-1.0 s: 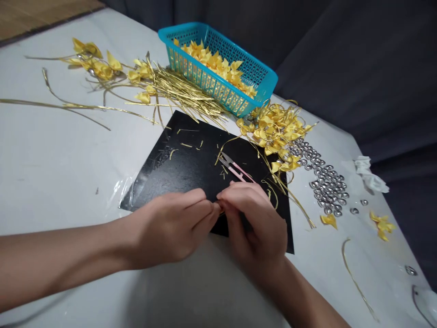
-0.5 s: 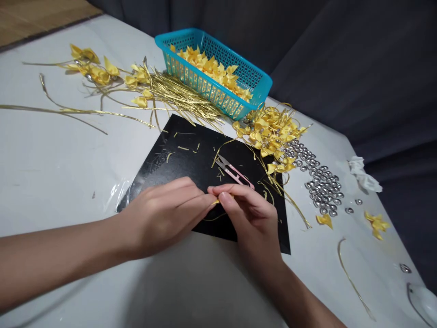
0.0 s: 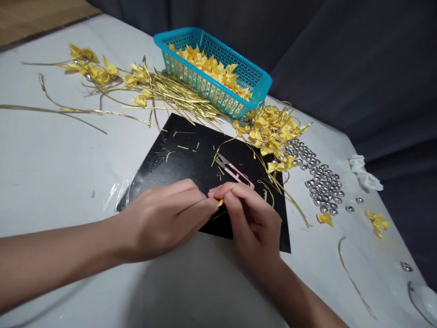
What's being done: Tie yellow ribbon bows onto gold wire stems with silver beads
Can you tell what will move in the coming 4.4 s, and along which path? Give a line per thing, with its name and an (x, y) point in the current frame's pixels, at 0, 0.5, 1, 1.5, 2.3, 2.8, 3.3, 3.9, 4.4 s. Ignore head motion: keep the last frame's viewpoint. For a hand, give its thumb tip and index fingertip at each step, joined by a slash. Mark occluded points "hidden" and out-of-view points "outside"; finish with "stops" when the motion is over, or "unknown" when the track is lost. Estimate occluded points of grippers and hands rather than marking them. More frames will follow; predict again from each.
yellow ribbon bow: (220, 202) (214, 201) (217, 205) (211, 197) (218, 196) (219, 200) (214, 212) (215, 212) (220, 215)
needle with gold thread: (214, 217) (214, 217) (216, 200) (218, 185) (214, 217) (215, 217) (225, 186) hidden hidden
left hand: (206, 207)/(203, 217) (208, 205)/(209, 213) (208, 206)/(197, 223) (206, 196)/(204, 208) (206, 202)/(207, 210) (208, 202)/(207, 210) (207, 209)/(213, 212) (200, 204)/(216, 210) (207, 210)/(212, 218)
right hand: (227, 192)/(212, 200) (220, 189)/(211, 195) (225, 193)/(214, 208) (213, 202)/(211, 203) (222, 194)/(211, 194) (223, 189)/(218, 196) (221, 195)/(216, 204) (223, 191)/(220, 200) (225, 191)/(222, 206)

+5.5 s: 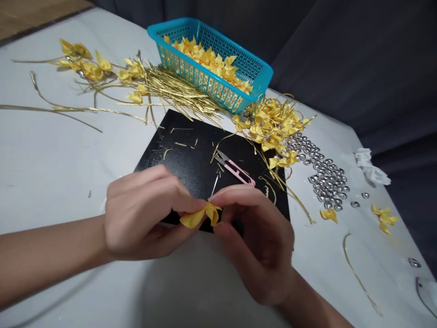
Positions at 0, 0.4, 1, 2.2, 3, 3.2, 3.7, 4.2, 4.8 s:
yellow ribbon bow: (203, 213) (206, 217) (215, 198) (192, 211) (214, 224) (214, 224) (214, 224) (208, 211) (207, 209)
needle with gold thread: (214, 186) (210, 198) (205, 215) (196, 191) (192, 172) (191, 172) (188, 170) (183, 162) (187, 165)
left hand: (190, 211)/(200, 212) (190, 214)/(204, 214) (209, 190)/(208, 197) (203, 171)/(193, 184) (176, 130)/(173, 136) (173, 126)/(168, 134) (167, 123)/(165, 131) (160, 117)/(159, 124) (172, 121)/(169, 129)
right hand: (216, 223)/(215, 205) (211, 222)/(208, 217) (212, 201)/(212, 201) (200, 214)/(196, 216) (221, 224)/(223, 230) (222, 227)/(223, 233) (219, 229)/(223, 230) (211, 212)/(218, 211) (291, 160)/(289, 162)

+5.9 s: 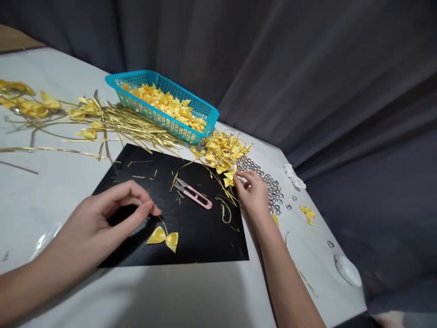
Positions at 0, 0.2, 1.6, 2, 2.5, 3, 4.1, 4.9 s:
needle with gold thread: (163, 222) (164, 223) hidden hidden hidden (167, 214) (167, 215) hidden
silver bead: hidden hidden (182, 210) (175, 207) (170, 214) (174, 210) (173, 213) (171, 218)
left hand: (151, 205)/(146, 209) (152, 205)/(147, 211) (168, 229)/(154, 237) (169, 224)/(155, 234) (170, 218)/(163, 232) (168, 214)/(161, 228) (169, 217)/(161, 229) (169, 224)/(166, 235)
right hand: (238, 176)/(235, 174) (246, 178)/(244, 171) (182, 199)/(175, 210) (177, 205)/(169, 204) (173, 208)/(163, 209) (175, 207)/(165, 209) (175, 207)/(165, 211) (171, 223)/(169, 215)

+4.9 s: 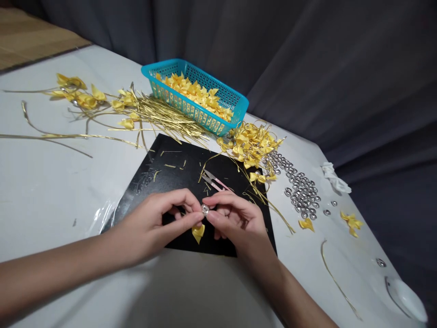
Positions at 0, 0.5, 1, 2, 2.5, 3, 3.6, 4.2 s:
yellow ribbon bow: (197, 231) (197, 231) (197, 231) (197, 231) (199, 226) (202, 231) (228, 222) (203, 218)
needle with gold thread: hidden hidden hidden (211, 216) (245, 202) (253, 215) (264, 213) (255, 219)
silver bead: (205, 210) (202, 209) (202, 212) hidden hidden (200, 222) (236, 230) hidden
left hand: (202, 215)/(199, 225) (204, 215)/(199, 225) (196, 219)/(195, 227) (200, 221)/(202, 231) (200, 215)/(196, 227) (199, 225)/(201, 232) (198, 240)/(208, 228) (216, 225)/(217, 224)
right hand: (205, 214)/(203, 206) (206, 212)/(205, 209) (206, 214)/(205, 221) (228, 206)/(223, 210) (300, 175)/(301, 178) (347, 184)/(347, 190) (325, 182)/(322, 189) (342, 198)/(329, 202)

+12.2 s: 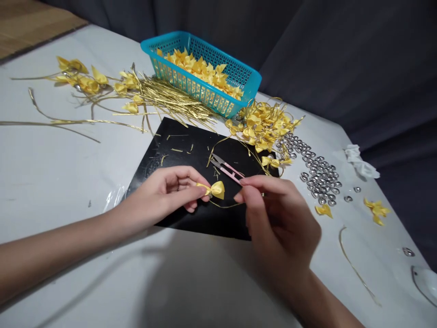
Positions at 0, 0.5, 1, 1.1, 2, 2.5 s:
needle with gold thread: (226, 206) (251, 192) (262, 195) (244, 194) (218, 204) (218, 204)
right hand: (251, 190)/(245, 185) (297, 191)/(302, 183) (334, 180)/(314, 168) (292, 180)/(281, 167) (230, 206)/(222, 209) (230, 207)/(224, 212)

